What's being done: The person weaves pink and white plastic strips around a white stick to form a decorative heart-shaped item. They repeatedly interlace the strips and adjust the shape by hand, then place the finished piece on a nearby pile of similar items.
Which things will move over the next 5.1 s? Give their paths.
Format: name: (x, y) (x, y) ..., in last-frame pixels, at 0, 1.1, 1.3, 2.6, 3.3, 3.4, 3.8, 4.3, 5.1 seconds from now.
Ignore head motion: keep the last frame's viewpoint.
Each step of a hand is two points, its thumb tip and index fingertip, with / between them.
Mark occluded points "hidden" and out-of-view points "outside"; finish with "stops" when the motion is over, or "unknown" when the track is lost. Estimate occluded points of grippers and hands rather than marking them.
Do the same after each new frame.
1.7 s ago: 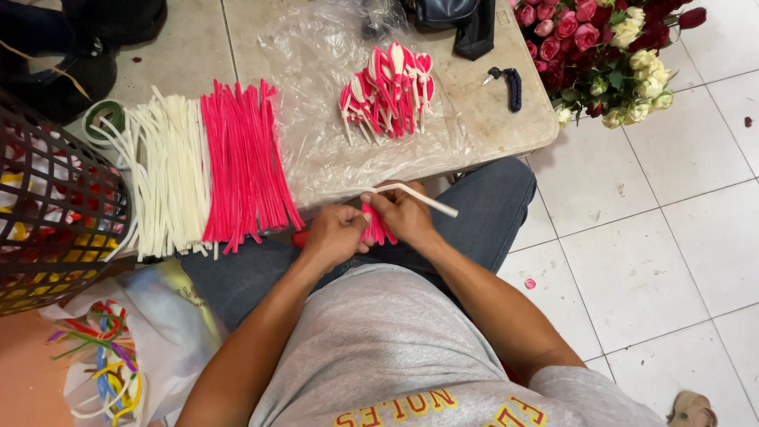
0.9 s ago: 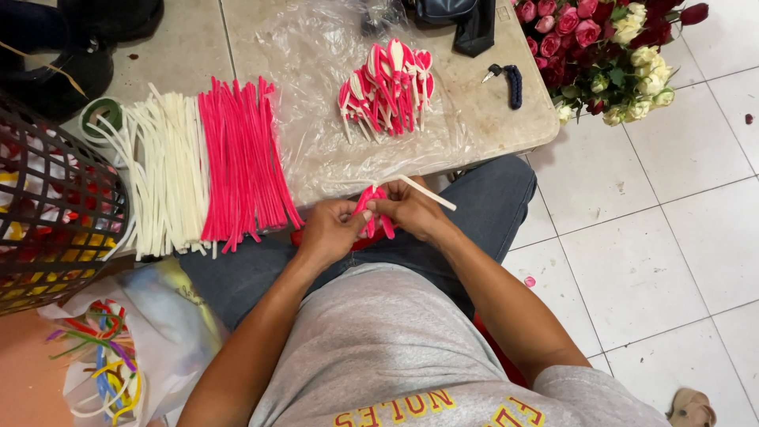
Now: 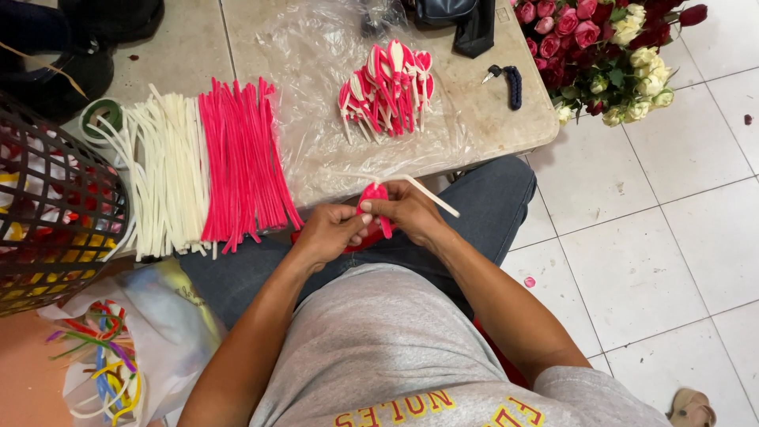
pink and white pipe-cleaner petal: (374, 204) (368, 198) (372, 198) (355, 191) (365, 198) (366, 197) (366, 205) stops
left hand: (369, 216)/(369, 221) (360, 210)/(364, 210) (369, 210)/(370, 211) (348, 206)/(352, 210) (352, 214)/(359, 224) (355, 214)/(360, 225) (356, 225)/(355, 237) (358, 225)/(355, 239) (349, 224)/(353, 228)
right hand: (355, 206)/(364, 203) (366, 189)/(374, 197) (370, 191)/(375, 195) (360, 198)/(362, 199) (376, 184)/(374, 183) (376, 182)/(374, 183) (372, 194)/(371, 193) (374, 198)/(370, 198) (391, 199)/(387, 199)

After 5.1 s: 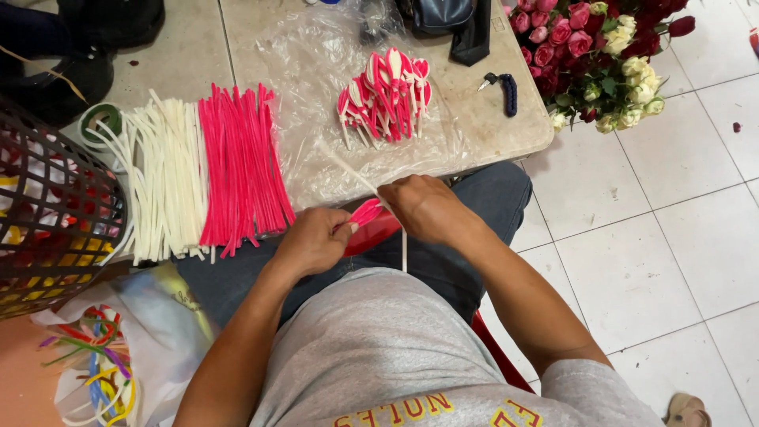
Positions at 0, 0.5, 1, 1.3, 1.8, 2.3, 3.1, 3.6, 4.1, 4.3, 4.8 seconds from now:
pink and white pipe-cleaner petal: (366, 212) (368, 219) (368, 197) (367, 198) (368, 206) (367, 223) (368, 216) stops
left hand: (349, 229)/(353, 234) (352, 233)/(353, 247) (356, 217)/(361, 225) (357, 214)/(362, 225) (358, 224)/(364, 232) (359, 209)/(352, 197) (363, 210)/(365, 206) (367, 219)/(368, 215) (375, 217)/(374, 222) (366, 220)/(365, 226) (373, 221)/(369, 238)
right hand: (390, 204)/(386, 205) (388, 211)/(377, 204) (387, 193)/(373, 173) (377, 184)/(372, 182) (372, 190)/(369, 188) (372, 204)/(367, 205) (373, 193)/(368, 193) (371, 191)/(368, 191) (371, 190)/(366, 189) (371, 191)/(363, 190) (370, 193)/(359, 197)

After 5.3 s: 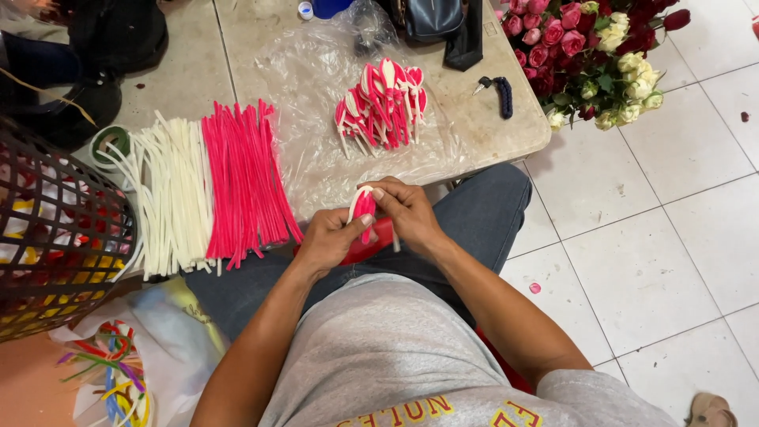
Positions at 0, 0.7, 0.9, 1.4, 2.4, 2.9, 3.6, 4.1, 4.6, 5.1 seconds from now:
pink and white pipe-cleaner petal: (364, 208) (355, 193) (354, 192) (347, 186) (342, 186) (347, 191) (347, 213) (350, 198) (353, 192) (356, 189)
left hand: (372, 215)/(368, 232) (363, 195)/(366, 211) (361, 196)/(364, 211) (354, 194)/(355, 214) (354, 186)/(358, 199) (360, 193)/(360, 210) (339, 184)/(342, 198) (360, 203)/(352, 192) (353, 197)/(347, 192) (360, 200)/(358, 197)
right hand: (374, 188)/(360, 185) (369, 193)/(368, 183) (369, 193)/(370, 187) (364, 200)/(366, 194) (352, 208)/(349, 202) (354, 209)/(350, 221) (362, 223)/(357, 233) (365, 215)/(358, 225) (368, 204)/(361, 213) (368, 203)/(361, 213)

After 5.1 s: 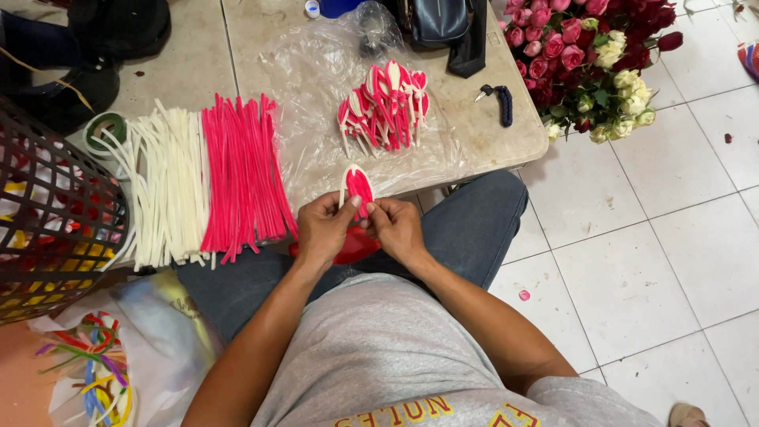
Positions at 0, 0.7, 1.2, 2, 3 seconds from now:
left hand: (360, 200)/(358, 197) (362, 203)/(353, 201) (363, 200)/(353, 200) (344, 197)/(346, 194) (331, 186)/(338, 184)

